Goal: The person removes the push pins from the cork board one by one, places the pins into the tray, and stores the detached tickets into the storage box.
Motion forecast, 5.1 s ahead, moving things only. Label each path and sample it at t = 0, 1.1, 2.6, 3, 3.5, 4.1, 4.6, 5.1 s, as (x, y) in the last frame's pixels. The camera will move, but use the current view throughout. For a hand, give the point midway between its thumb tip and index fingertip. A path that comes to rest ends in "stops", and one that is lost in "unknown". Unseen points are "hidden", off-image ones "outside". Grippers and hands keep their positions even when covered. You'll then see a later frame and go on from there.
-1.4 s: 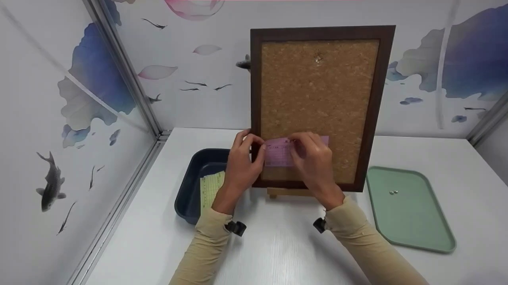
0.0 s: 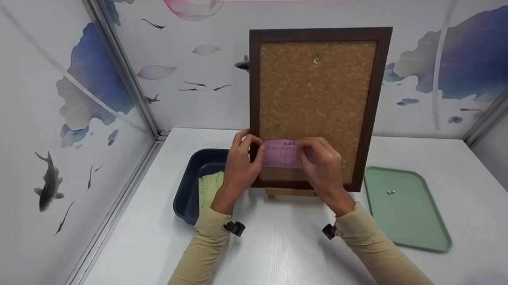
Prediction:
pink paper ticket: (291, 154) (292, 152) (260, 164) (251, 174) (236, 171) (221, 181) (213, 185) (212, 186)
small metal push pin: (298, 146) (349, 153) (395, 167) (400, 179) (399, 185) (396, 188) (395, 190) (393, 191)
left hand: (267, 147) (264, 145) (239, 146) (235, 148) (221, 145) (215, 149) (208, 154) (207, 156)
right hand: (302, 148) (353, 156) (399, 168) (403, 180) (402, 185) (399, 188) (397, 192) (397, 193)

